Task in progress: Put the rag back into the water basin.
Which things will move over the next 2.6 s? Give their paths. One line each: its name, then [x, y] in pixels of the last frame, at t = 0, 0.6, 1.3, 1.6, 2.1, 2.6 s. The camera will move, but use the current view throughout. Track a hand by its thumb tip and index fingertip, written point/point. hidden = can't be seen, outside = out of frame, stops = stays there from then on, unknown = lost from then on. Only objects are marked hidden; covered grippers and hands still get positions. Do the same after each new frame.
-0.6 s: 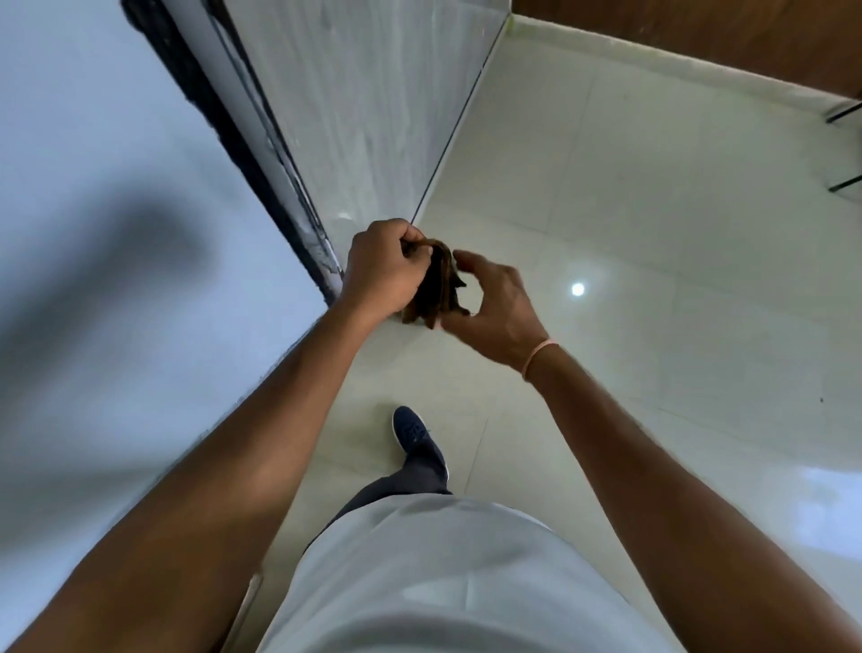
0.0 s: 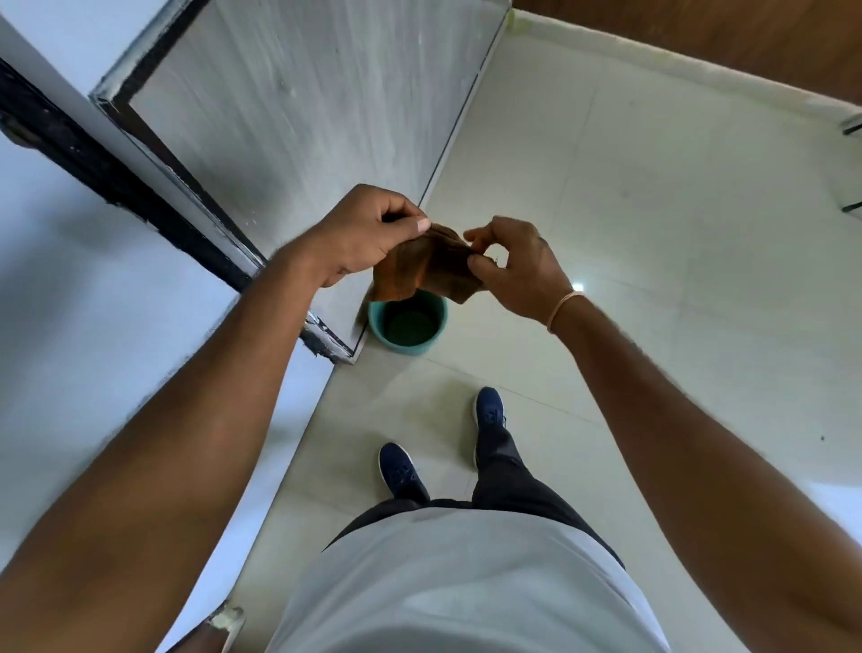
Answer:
brown rag: [428, 265] [438, 244] [441, 243] [423, 243] [414, 296] [399, 321]
left hand: [422, 225]/[428, 232] [418, 222]/[395, 226] [432, 252]/[429, 229] [414, 252]/[411, 242] [404, 311]/[399, 304] [400, 334]/[387, 326]
right hand: [477, 261]/[475, 256] [462, 223]/[465, 222] [431, 212]/[437, 235] [424, 236]/[433, 241] [418, 291]/[423, 290] [399, 322]/[406, 318]

